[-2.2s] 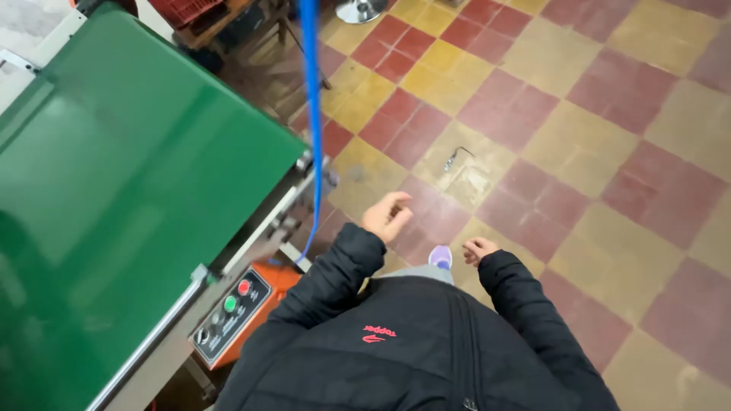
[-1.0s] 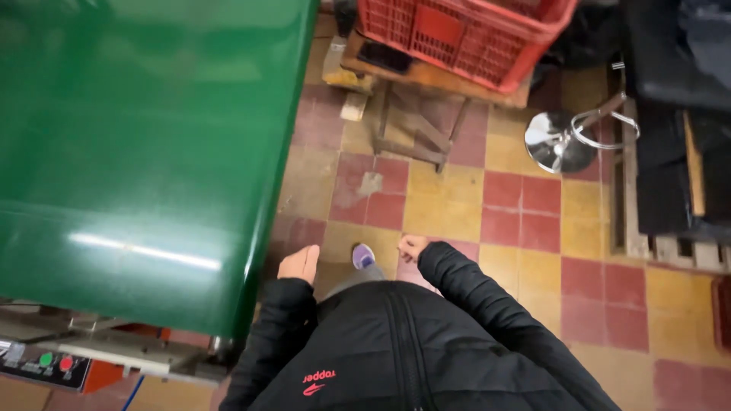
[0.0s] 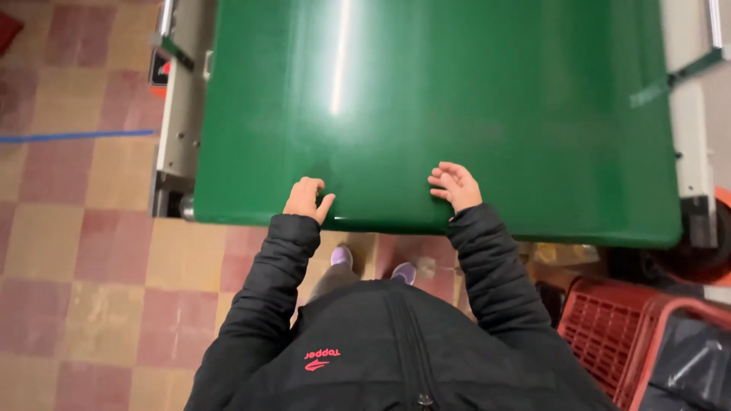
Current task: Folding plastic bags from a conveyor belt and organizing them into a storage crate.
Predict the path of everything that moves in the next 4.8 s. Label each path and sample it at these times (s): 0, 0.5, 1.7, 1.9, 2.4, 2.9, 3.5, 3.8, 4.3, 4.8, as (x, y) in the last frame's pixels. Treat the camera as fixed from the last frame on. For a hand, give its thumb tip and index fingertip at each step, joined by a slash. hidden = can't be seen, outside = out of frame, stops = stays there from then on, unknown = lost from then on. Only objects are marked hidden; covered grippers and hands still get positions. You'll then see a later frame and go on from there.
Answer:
dark gray plastic bag: hidden hidden (537, 161) (530, 146) (522, 115) (525, 113) (523, 124) (523, 134) (544, 128) (544, 161)
left hand: (330, 198)/(321, 191) (325, 195)/(315, 180) (495, 220)/(503, 218) (506, 202)/(508, 199) (471, 56)/(459, 57) (491, 69)/(491, 53) (430, 87)/(467, 102) (456, 132)/(438, 108) (476, 163)/(488, 147) (529, 135)/(515, 158)
right hand: (445, 176)/(440, 168) (463, 173)/(465, 165) (550, 276)/(564, 263) (580, 253)/(600, 238) (579, 94)/(588, 87) (552, 87)/(565, 70) (563, 150)/(562, 140) (558, 168)/(558, 161) (536, 167)/(537, 153) (507, 202)/(504, 192)

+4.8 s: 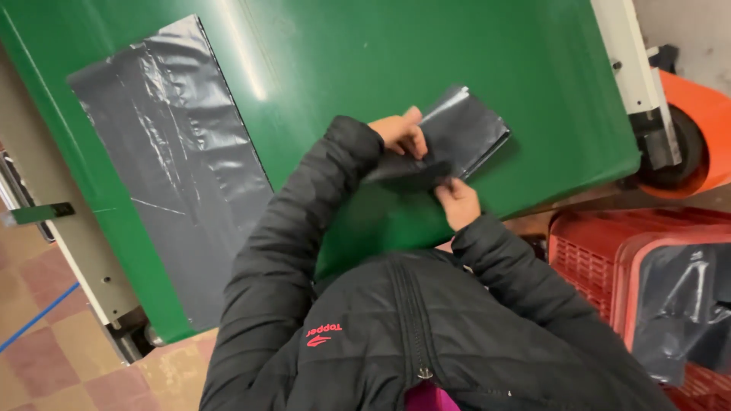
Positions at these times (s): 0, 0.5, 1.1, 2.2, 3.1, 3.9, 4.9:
dark gray plastic bag: (448, 143) (460, 127) stops
dark gray plastic bag: (174, 166) (174, 166) (209, 221) (239, 154) (218, 189) (259, 193) (392, 172)
left hand: (419, 123)/(419, 149) (434, 120)/(409, 115) (281, 299)/(253, 281) (140, 132)/(134, 133) (136, 205)/(173, 190) (249, 253)/(246, 245) (357, 152)/(344, 143)
right hand: (433, 191)/(427, 180) (484, 155)/(482, 160) (291, 285)/(279, 240) (227, 81)/(232, 70) (252, 188)/(238, 186) (252, 256)/(236, 246) (419, 161)/(456, 143)

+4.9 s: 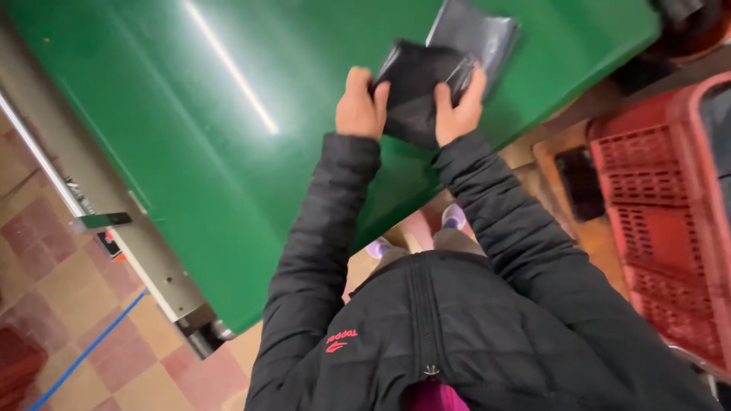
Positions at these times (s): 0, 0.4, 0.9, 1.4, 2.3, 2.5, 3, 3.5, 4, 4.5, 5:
dark gray plastic bag: (420, 91) (464, 48) (492, 68) outside outside outside outside outside stops
left hand: (384, 83)/(370, 78) (443, 29)/(424, 22) (481, 47)/(480, 24) (551, 94)/(559, 62) (517, 139)/(515, 122) (514, 147)/(513, 129) (472, 162)/(467, 129) (462, 149)/(463, 139) (469, 158)/(461, 139) (465, 117)/(454, 108) (414, 101)/(407, 100)
right hand: (443, 83)/(473, 56) (488, 41)/(523, 5) (502, 45)/outside outside outside outside (701, 106)/(693, 89) (523, 127)/(538, 66) (562, 85)/(540, 60) (559, 80)/(546, 58) (557, 21)/(553, 6)

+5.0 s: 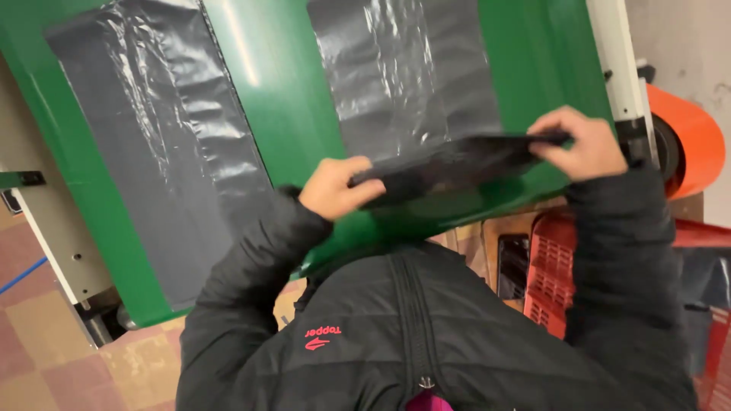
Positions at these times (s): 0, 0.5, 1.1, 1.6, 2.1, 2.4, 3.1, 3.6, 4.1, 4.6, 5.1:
dark gray plastic bag: (417, 103) (410, 67) (394, 66) (407, 95) (449, 111) (453, 112) (456, 105) stops
dark gray plastic bag: (166, 143) (166, 143) (166, 143) (166, 143) (166, 143) (166, 143) (166, 143) (175, 183) (218, 153) (234, 126) (220, 129)
left hand: (379, 186)/(373, 177) (328, 5)/(320, 10) (412, 72)/(406, 49) (348, 126)/(321, 97) (412, 156)/(413, 150) (424, 101)/(419, 94) (295, 276)/(256, 251) (251, 298)/(238, 285) (126, 184)/(119, 178) (117, 89)/(110, 89) (210, 121)/(195, 106)
right hand: (537, 151)/(538, 136) outside (435, 11)/outside (464, 112)/(455, 105) (415, 173)/(405, 154) (472, 133)/(458, 126) (308, 238)/(283, 210) (283, 256)/(263, 255) (270, 131)/(273, 119) (212, 54)/(206, 25) (206, 62)/(205, 45)

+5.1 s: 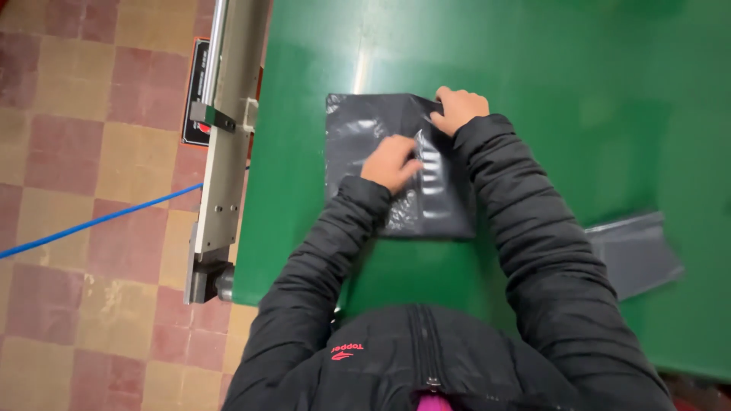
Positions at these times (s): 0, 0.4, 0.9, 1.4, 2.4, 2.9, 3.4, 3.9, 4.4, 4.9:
dark gray plastic bag: (400, 166) (394, 203) (394, 215) (448, 219) (651, 259) (659, 288) outside outside stops
dark gray plastic bag: hidden hidden hidden hidden hidden hidden hidden outside outside (618, 231)
left hand: (419, 164)/(415, 147) (293, 158)/(340, 161) (335, 237)/(338, 232) (417, 207)/(411, 207) (640, 227)/(625, 216) (655, 259)/(670, 251) outside (598, 371)/(584, 367) (553, 367)/(562, 345) (548, 331)/(547, 328)
right hand: (434, 114)/(441, 101) (429, 227)/(430, 230) (422, 258)/(421, 249) (451, 248)/(448, 237) (676, 268)/(723, 273) (677, 286)/outside outside outside (653, 326)/(700, 326) (645, 321)/(669, 328)

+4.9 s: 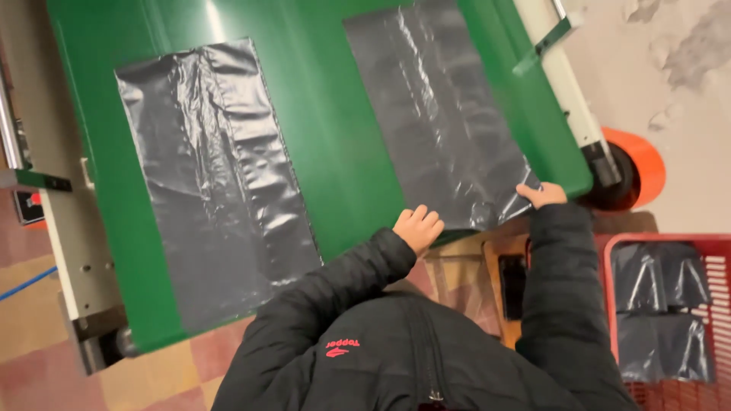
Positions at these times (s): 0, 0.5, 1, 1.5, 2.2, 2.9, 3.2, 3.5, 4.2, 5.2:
dark gray plastic bag: (440, 120) (441, 122) (429, 112) (424, 109) (439, 140) (467, 152) (463, 153) (465, 152) (469, 146) (469, 146)
dark gray plastic bag: (217, 183) (217, 183) (217, 183) (217, 183) (217, 183) (217, 183) (217, 183) (217, 183) (249, 210) (281, 157)
left hand: (436, 226)/(433, 224) (402, 114)/(399, 114) (364, 78)/(355, 80) (454, 133)/(452, 109) (369, 153)/(358, 139) (454, 165)/(439, 179) (440, 149)/(429, 150) (441, 139)/(423, 136) (295, 291)/(286, 273) (191, 119)/(180, 113)
right hand: (519, 187)/(539, 184) (554, 77)/(514, 119) (446, 67)/(452, 41) (440, 74)/(442, 58) (476, 163)/(472, 157) (445, 211)/(436, 202) (480, 169)/(467, 159) (489, 176)/(489, 175) (319, 300)/(302, 251) (286, 92)/(289, 83)

